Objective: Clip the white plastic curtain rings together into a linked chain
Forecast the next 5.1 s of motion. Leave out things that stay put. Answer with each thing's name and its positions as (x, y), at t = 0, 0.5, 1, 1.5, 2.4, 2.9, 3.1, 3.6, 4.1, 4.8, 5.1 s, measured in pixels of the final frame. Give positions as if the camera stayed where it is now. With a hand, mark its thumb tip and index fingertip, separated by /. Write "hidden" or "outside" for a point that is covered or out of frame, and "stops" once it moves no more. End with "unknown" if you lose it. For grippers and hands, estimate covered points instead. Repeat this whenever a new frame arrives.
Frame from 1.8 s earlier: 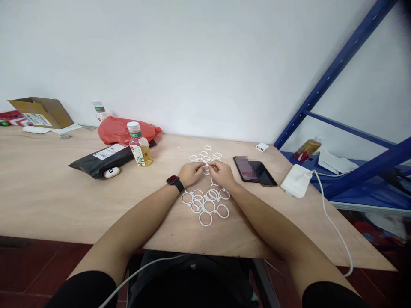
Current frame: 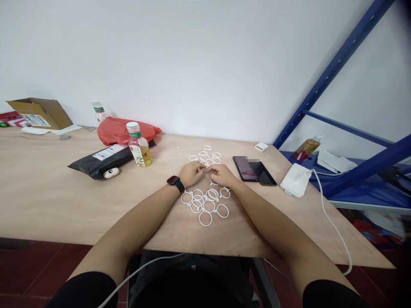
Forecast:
white plastic curtain ring: (211, 176) (208, 174) (208, 173) (206, 172) (206, 173) (213, 163) (214, 161) hidden hidden hidden hidden
white plastic curtain ring: hidden hidden hidden hidden hidden hidden hidden (213, 183) (206, 165) (208, 173) (210, 170)
left hand: (203, 169)/(206, 169) (204, 169)/(208, 168) (204, 168)/(208, 168) (203, 168)/(208, 166) (201, 170)/(206, 173) (204, 170)/(207, 170) (208, 175)/(212, 174) (214, 186)/(211, 186) (204, 165)/(203, 169) (208, 170)/(208, 172) (208, 168)/(209, 168)
right hand: (212, 174)/(206, 173) (210, 171)/(209, 171) (209, 169)/(208, 169) (208, 170)/(207, 169) (206, 174)/(207, 175) (214, 165)/(213, 160) (214, 165)/(214, 155) (213, 165)/(212, 162) (209, 169)/(205, 167) (212, 170)/(210, 174) (213, 166)/(212, 169)

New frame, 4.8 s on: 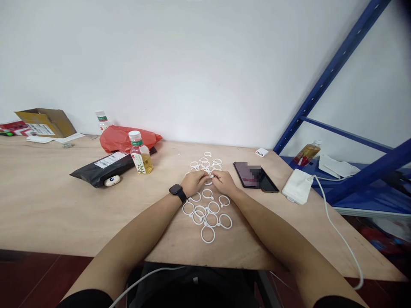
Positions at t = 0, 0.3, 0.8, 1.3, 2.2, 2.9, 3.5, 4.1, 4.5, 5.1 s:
white plastic curtain ring: (207, 193) (207, 193) (208, 193) (205, 176) (210, 178) hidden hidden hidden hidden hidden
white plastic curtain ring: (195, 197) (195, 197) (195, 197) (195, 197) (195, 197) (195, 197) (200, 190) (207, 182) stops
left hand: (209, 177)/(209, 179) (208, 176)/(210, 175) (208, 192)/(213, 190) (202, 172)/(203, 172) (207, 178)/(209, 177) (201, 176)/(203, 167) (200, 173)/(202, 171) (204, 175)/(211, 172) (203, 176)/(208, 173) (202, 176)/(207, 174)
right hand: (213, 177)/(211, 181) (214, 173)/(212, 176) (213, 172)/(212, 165) (212, 173)/(208, 172) (215, 176)/(211, 179) (201, 189)/(198, 188) (200, 192)/(204, 193) (209, 177)/(210, 181) (209, 175)/(208, 178) (207, 178)/(207, 180)

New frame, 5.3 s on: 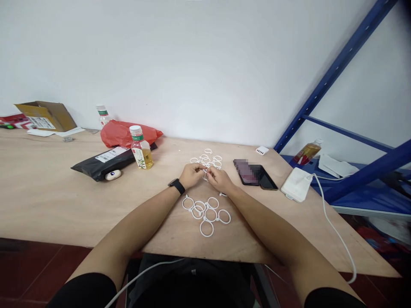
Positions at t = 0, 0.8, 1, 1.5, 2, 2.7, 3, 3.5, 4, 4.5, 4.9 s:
white plastic curtain ring: (223, 193) (223, 193) (223, 193) (209, 176) (207, 176) (209, 176) (209, 169) hidden hidden hidden hidden
white plastic curtain ring: (188, 203) (188, 203) (188, 203) (188, 203) (188, 203) (188, 203) (188, 203) (189, 204) (206, 175) stops
left hand: (201, 170)/(207, 170) (212, 184)/(215, 182) (216, 191)/(223, 191) (206, 169)/(207, 170) (208, 172)/(209, 173) (210, 174)/(212, 174) (205, 168)/(207, 167) (200, 167)/(203, 164) (201, 164)/(203, 167) (203, 172)/(212, 170) (202, 173)/(211, 171)
right hand: (207, 174)/(207, 176) (211, 168)/(211, 169) (214, 164)/(214, 166) (211, 169)/(209, 168) (211, 171)/(208, 172) (213, 173)/(210, 176) (210, 172)/(207, 165) (190, 201)/(193, 193) (208, 173)/(206, 173) stops

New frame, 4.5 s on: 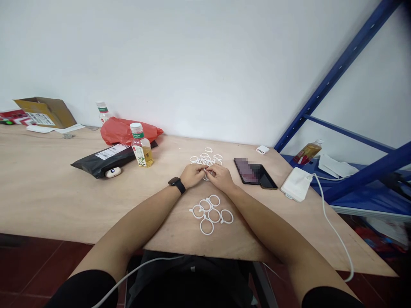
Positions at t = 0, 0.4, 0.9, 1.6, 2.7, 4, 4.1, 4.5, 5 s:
white plastic curtain ring: (214, 200) (214, 200) (214, 200) (214, 200) (207, 174) hidden hidden hidden hidden
white plastic curtain ring: (205, 205) (205, 205) (205, 205) (205, 205) (205, 205) (208, 177) stops
left hand: (204, 170)/(212, 169) (203, 171)/(212, 169) (200, 168)/(207, 168) (202, 167)/(205, 165) (202, 171)/(206, 173) (201, 163)/(203, 166) (203, 164)/(206, 166) stops
right hand: (207, 171)/(205, 172) (206, 171)/(205, 172) (205, 171)/(202, 171) (213, 197)/(203, 194) (207, 175)/(205, 176) (203, 173)/(205, 175) (209, 167)/(210, 169) (206, 171)/(207, 169) (207, 170)/(208, 170)

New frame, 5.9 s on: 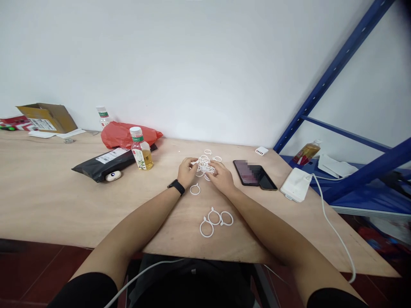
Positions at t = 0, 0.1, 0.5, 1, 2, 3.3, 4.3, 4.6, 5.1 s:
white plastic curtain ring: (195, 189) (195, 189) (205, 183) (207, 176) (209, 175) hidden hidden hidden hidden
white plastic curtain ring: (214, 217) (214, 217) (214, 217) (214, 217) (214, 217) (208, 178) stops
left hand: (196, 164)/(198, 160) (195, 164)/(197, 160) (201, 167)/(203, 167) (205, 173)/(209, 169) (208, 173)/(207, 172) (208, 175)/(207, 175) (206, 173)/(211, 170) stops
right hand: (207, 172)/(206, 166) (204, 176)/(203, 169) (205, 181)/(201, 179) (208, 174)/(207, 172) (213, 171)/(209, 168) (209, 171)/(205, 174) stops

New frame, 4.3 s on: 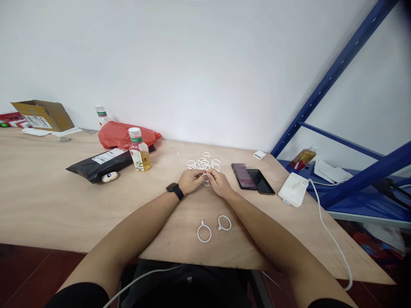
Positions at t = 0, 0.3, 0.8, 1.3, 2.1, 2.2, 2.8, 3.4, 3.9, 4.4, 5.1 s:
white plastic curtain ring: (224, 223) (224, 223) (224, 223) (224, 223) (224, 223) (224, 223) (209, 189) (207, 179) stops
left hand: (204, 175)/(210, 172) (203, 176)/(209, 173) (201, 176)/(207, 174) (202, 174)/(206, 172) (218, 194)/(218, 191) (223, 208)/(223, 201) (208, 185)/(211, 187) (206, 173)/(209, 173) (206, 173)/(207, 178) stops
right hand: (207, 174)/(205, 177) (207, 174)/(204, 177) (206, 176)/(202, 176) (206, 175)/(202, 175) (211, 172)/(208, 171) (211, 172)/(208, 171) (214, 170)/(210, 168) (208, 175)/(208, 176) (212, 173)/(210, 176) (211, 175)/(209, 174) (212, 175)/(210, 179)

